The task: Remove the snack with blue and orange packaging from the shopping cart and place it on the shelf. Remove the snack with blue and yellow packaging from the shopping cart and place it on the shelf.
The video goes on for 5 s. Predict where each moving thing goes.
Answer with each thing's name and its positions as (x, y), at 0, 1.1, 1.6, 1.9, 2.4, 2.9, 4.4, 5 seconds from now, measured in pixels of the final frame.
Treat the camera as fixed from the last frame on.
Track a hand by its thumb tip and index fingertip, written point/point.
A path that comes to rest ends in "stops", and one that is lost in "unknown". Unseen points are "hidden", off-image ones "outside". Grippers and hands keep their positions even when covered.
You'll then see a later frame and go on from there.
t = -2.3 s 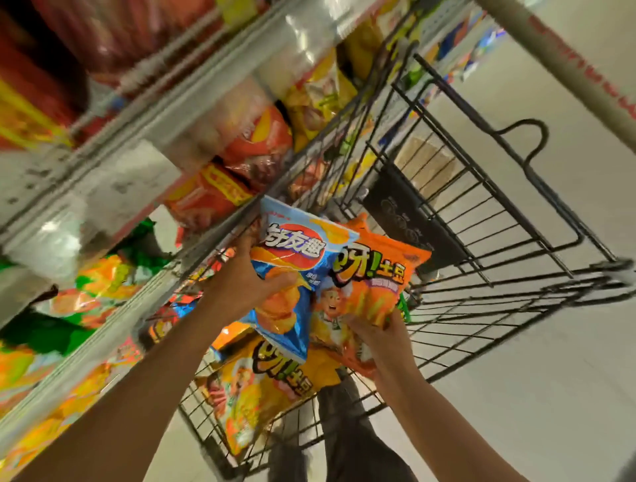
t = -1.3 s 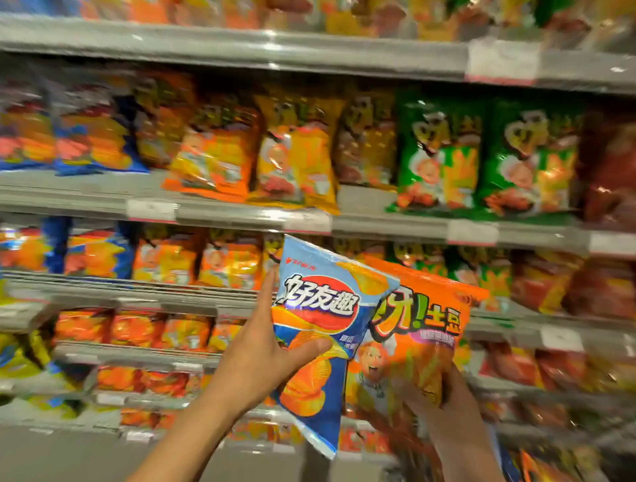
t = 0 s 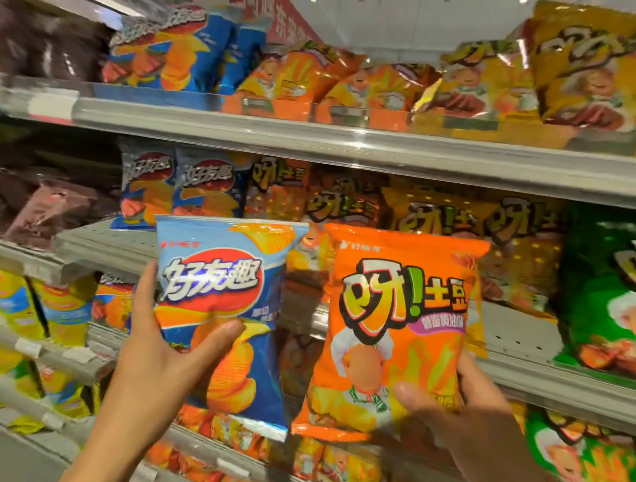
blue chip bag: (224, 318) (51, 230) (178, 205) (191, 210) (174, 207) (172, 204) hidden hidden
orange potato stick bag: (393, 333) (264, 222) (269, 229) (269, 229) (269, 226) (270, 225) hidden hidden
left hand: (224, 330)/(148, 255) (24, 231)/outside (177, 195)/(149, 163) (186, 206)/(169, 188) (173, 218)/(148, 178) (195, 274)/(194, 230) outside outside
right hand: (374, 395)/(395, 343) (252, 231)/(268, 225) (256, 232)/(286, 221) (253, 232)/(295, 213) (256, 229)/(294, 198) (234, 236)/(260, 200) outside outside

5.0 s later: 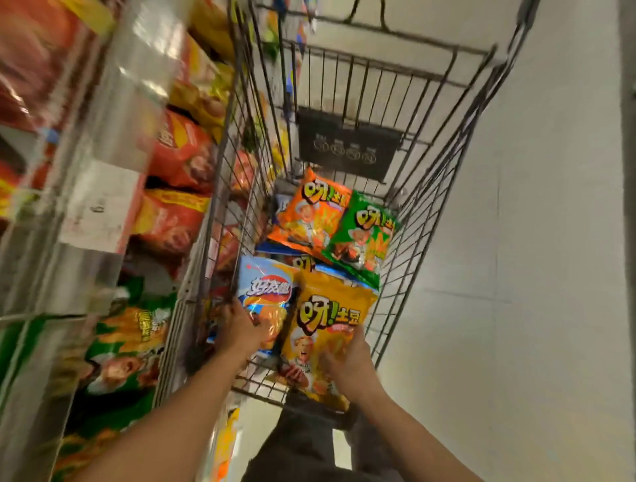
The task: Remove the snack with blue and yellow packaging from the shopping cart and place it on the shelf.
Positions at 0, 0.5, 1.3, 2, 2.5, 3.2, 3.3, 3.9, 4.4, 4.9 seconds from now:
blue chip bag: (264, 298) (270, 303) (281, 327) hidden hidden hidden hidden hidden hidden hidden
yellow potato stick bag: (326, 336) (320, 332) (439, 339) hidden hidden hidden hidden hidden hidden hidden
left hand: (266, 318)/(235, 299) (274, 322)/(260, 321) (278, 343)/(257, 322) unknown
right hand: (319, 347)/(347, 323) (314, 340)/(324, 329) (447, 370)/(466, 318) unknown

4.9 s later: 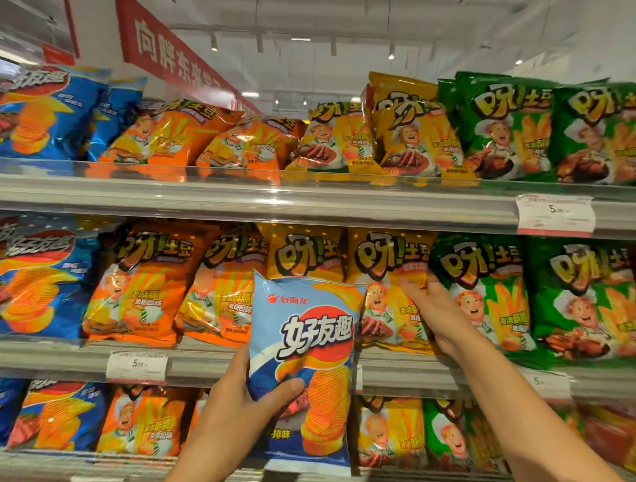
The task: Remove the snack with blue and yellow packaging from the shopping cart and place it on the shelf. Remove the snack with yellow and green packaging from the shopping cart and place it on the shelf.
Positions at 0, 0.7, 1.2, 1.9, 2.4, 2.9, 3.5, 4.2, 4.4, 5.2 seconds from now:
blue chip bag: (306, 370) (290, 361) (72, 369) outside outside outside hidden hidden hidden hidden
yellow potato stick bag: (393, 288) (393, 287) (412, 293) stops
left hand: (302, 383)/(280, 340) (279, 378)/(272, 340) (55, 394)/(57, 359) outside outside outside (96, 360)/(127, 306) outside outside outside
right hand: (398, 278)/(399, 270) (392, 293)/(409, 265) (175, 313)/(174, 282) outside/(3, 290) outside outside (115, 345)/(140, 284) outside outside outside

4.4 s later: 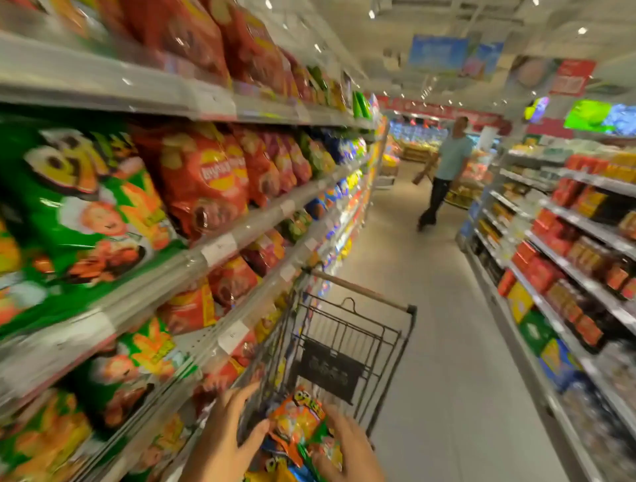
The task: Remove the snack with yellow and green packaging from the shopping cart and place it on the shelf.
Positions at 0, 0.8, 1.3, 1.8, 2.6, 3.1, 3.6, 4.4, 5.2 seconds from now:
yellow potato stick bag: hidden outside outside (285, 438) outside hidden hidden hidden hidden
green potato stick bag: (326, 447) (330, 428) (328, 452) (326, 419) (350, 359) (161, 357) outside outside outside
left hand: (264, 427)/(258, 386) outside/(256, 469) outside (283, 445)/(257, 445) outside unknown
right hand: (308, 445)/(322, 391) (319, 439)/(342, 443) (321, 437)/(328, 451) (321, 406)/(314, 417) (345, 370)/(367, 314) (95, 322)/(233, 139) outside outside unknown

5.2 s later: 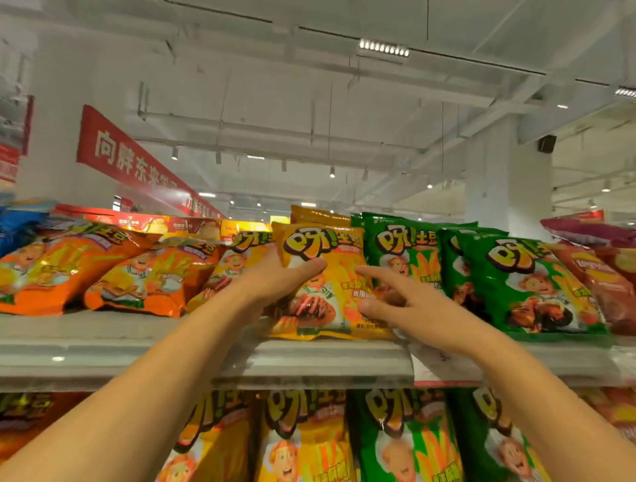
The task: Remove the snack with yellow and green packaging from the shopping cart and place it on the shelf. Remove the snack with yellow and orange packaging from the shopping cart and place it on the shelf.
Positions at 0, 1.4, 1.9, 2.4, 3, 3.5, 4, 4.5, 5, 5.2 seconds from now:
yellow potato stick bag: (326, 283) hidden hidden hidden hidden hidden (266, 273) stops
yellow potato stick bag: outside outside outside outside outside outside outside outside (58, 226) (158, 222)
orange potato stick bag: outside outside outside outside outside outside outside (258, 431) (269, 241) (320, 225)
left hand: (328, 259)/(295, 245) outside outside outside outside outside outside outside (86, 189)/(6, 135) (176, 182)/(109, 151)
right hand: (359, 301)/(353, 263) outside outside outside outside unknown

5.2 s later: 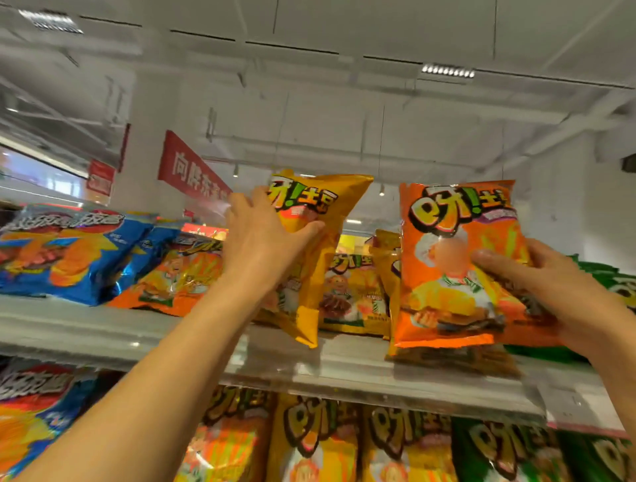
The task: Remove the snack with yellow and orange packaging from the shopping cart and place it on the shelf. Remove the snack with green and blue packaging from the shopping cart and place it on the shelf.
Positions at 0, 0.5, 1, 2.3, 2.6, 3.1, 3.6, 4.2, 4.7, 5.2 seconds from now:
yellow potato stick bag: (303, 250) (337, 290) (334, 292) (302, 277) (300, 280) (317, 285) hidden hidden hidden hidden
orange potato stick bag: (462, 263) (467, 278) (429, 268) (235, 288) (234, 288) (217, 292) hidden hidden hidden hidden
left hand: (320, 217)/(264, 190) (333, 246)/(303, 246) (344, 259)/(299, 249) (235, 292)/(235, 248) (231, 296)/(232, 254) (381, 356)/(378, 288) outside outside unknown
right hand: (474, 256)/(471, 244) (486, 270)/(475, 259) (449, 262)/(437, 256) (298, 309)/(330, 274) (301, 312)/(327, 275) (401, 359)/(431, 298) outside unknown

